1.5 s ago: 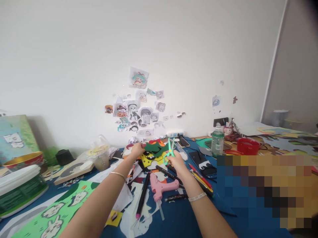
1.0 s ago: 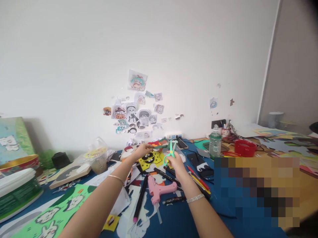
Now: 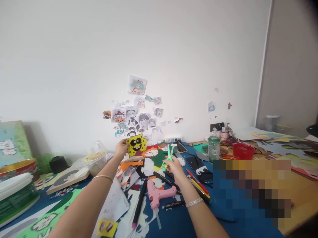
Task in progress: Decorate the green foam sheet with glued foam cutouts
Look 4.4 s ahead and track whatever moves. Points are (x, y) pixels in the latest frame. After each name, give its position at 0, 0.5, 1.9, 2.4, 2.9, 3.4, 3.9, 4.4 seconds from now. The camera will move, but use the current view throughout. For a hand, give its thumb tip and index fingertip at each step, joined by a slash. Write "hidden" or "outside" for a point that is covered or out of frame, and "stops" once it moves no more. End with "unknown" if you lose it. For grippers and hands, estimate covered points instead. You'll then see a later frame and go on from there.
mint green scissors: (168, 159) (163, 161) (171, 158) (164, 158) (155, 162) (141, 181) (143, 179) (147, 175)
jagged dark green foam piece: (159, 159) (159, 159) (159, 153) (151, 157) (119, 153) (110, 155) (119, 160) (119, 165)
yellow SpongeBob cutout: (137, 145) (137, 149) (133, 160) stops
left hand: (129, 143)/(129, 139) (126, 146)/(127, 142) (159, 155)/(157, 150) (148, 160)/(146, 162) (123, 157)/(120, 158) (122, 161)/(119, 163) (130, 165)/(127, 163) (133, 167)/(128, 167)
right hand: (165, 160)/(165, 158) (165, 166)/(162, 160) (171, 156)/(166, 156) (164, 155)/(162, 153) (154, 170)/(151, 163) (135, 195)/(136, 187) (136, 189)/(137, 184) (138, 186)/(139, 181)

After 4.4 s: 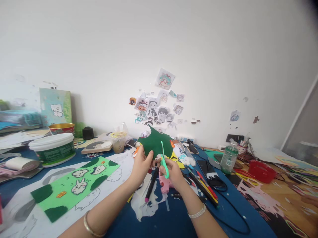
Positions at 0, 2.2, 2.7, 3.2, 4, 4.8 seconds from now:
mint green scissors: (164, 161) (162, 170) (164, 163) (164, 165) (165, 166) (164, 169)
jagged dark green foam piece: (157, 143) hidden (161, 149) (161, 151) (163, 153) (158, 158)
right hand: (157, 168)/(157, 164) (158, 178)/(156, 174) (158, 169)/(160, 167) (158, 170)/(159, 168) (160, 171)/(160, 170) (160, 178)/(158, 174)

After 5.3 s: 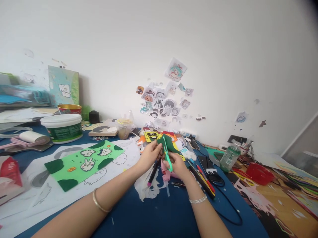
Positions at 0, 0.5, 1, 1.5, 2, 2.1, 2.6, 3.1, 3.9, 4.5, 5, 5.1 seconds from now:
mint green scissors: (168, 157) (168, 155) (169, 156) (169, 156) (168, 158) (168, 157) (165, 156) (177, 145) (176, 148) (170, 160) stops
jagged dark green foam piece: (170, 145) (169, 146) (172, 147) (172, 148) (170, 150) (171, 149) (171, 149) (177, 140) (185, 149) stops
tiny dark green foam strip: hidden hidden hidden hidden hidden hidden hidden (159, 144) (168, 150) (163, 143) stops
left hand: (164, 143)/(159, 150) (164, 145)/(159, 150) (167, 148)/(161, 154) (163, 147)/(158, 153) (162, 146)/(155, 153) (163, 145)/(157, 152) (163, 146)/(158, 152) (161, 144)/(158, 146) (168, 153)/(167, 156) (163, 145)/(158, 151) (165, 148)/(164, 154) (166, 148)/(164, 155)
right hand: (162, 162)/(162, 160) (162, 161)/(162, 160) (163, 159)/(162, 157) (162, 164)/(163, 161) (162, 164)/(162, 162) (162, 162)/(163, 160) (159, 162)/(161, 160) (173, 145)/(170, 147) (169, 151)/(171, 150) (161, 167)/(163, 163) (165, 166)/(166, 163) (165, 166)/(167, 164)

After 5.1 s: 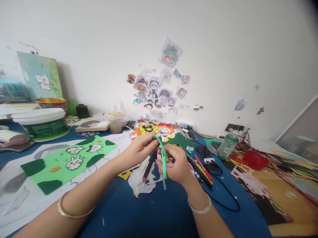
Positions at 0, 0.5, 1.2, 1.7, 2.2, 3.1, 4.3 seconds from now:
mint green scissors: (163, 154) (161, 152) (162, 152) (163, 151) (163, 150) (171, 150) (169, 150)
tiny dark green foam strip: (158, 136) (156, 135) (157, 136) (157, 137) (157, 136) (154, 146) (125, 171)
left hand: (158, 141)/(157, 149) (158, 140)/(156, 148) (157, 139)/(156, 146) (159, 140)/(153, 148) (160, 139)/(155, 138) (155, 147)/(154, 149) (122, 171)/(121, 175)
right hand: (159, 161)/(160, 158) (158, 159)/(162, 160) (157, 159)/(159, 159) (157, 159)/(158, 157) (156, 159)/(159, 157) (170, 157)/(171, 149) (169, 145)/(169, 147)

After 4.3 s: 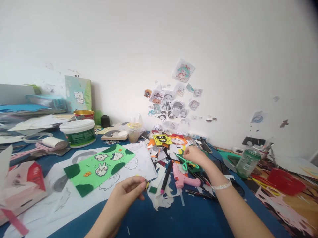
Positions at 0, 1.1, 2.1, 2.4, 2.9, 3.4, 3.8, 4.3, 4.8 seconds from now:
mint green scissors: (185, 163) (185, 163) (185, 163) (185, 163) (185, 163) (184, 166) (185, 160) (187, 153) (161, 205)
tiny dark green foam strip: (150, 180) (124, 185) (99, 181) (98, 183) hidden hidden hidden hidden (150, 182)
light green decorated foam sheet: (100, 168) (100, 168) (105, 170) (104, 170) (105, 168) (107, 169) (112, 168) stops
left hand: (148, 180)/(146, 184) (94, 175)/(94, 171) (87, 189)/(99, 182) (87, 189)/(99, 182) (95, 184)/(103, 179) (99, 178)/(98, 184) (131, 162)/(128, 165) (161, 162)/(156, 164) (153, 178)/(145, 174)
right hand: (185, 157)/(186, 159) (128, 187)/(127, 191) (104, 183)/(105, 186) (101, 185)/(102, 188) (107, 181)/(107, 186) (180, 159)/(179, 158) (188, 164)/(190, 160) (189, 157)/(188, 149) (156, 221)/(155, 211)

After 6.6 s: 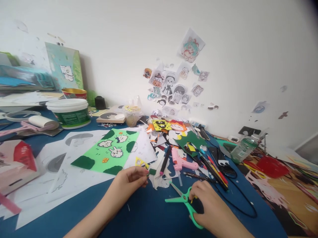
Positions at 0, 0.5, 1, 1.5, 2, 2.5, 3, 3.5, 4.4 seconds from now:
tiny dark green foam strip: (148, 176) hidden hidden hidden hidden (138, 151) hidden hidden hidden
pink hot glue gun: (181, 162) (178, 161) (188, 145) (169, 140) (166, 148) (163, 148) (151, 166) stops
light green decorated foam sheet: (109, 151) (109, 151) (113, 151) (132, 149) (122, 166) (123, 169) stops
left hand: (149, 177)/(148, 175) (114, 165)/(115, 164) (96, 157)/(96, 158) (118, 145)/(116, 147) (112, 150)/(110, 152) (134, 149)/(132, 152) (121, 153)/(123, 155) (122, 155)/(126, 157) (122, 155)/(125, 157)
right hand: (202, 215)/(193, 205) (189, 166)/(183, 161) (189, 150)/(188, 148) (166, 141)/(165, 151) (166, 143)/(163, 154) (163, 145)/(160, 157) (148, 170)/(156, 176) (148, 170)/(153, 177) (149, 171)/(158, 174)

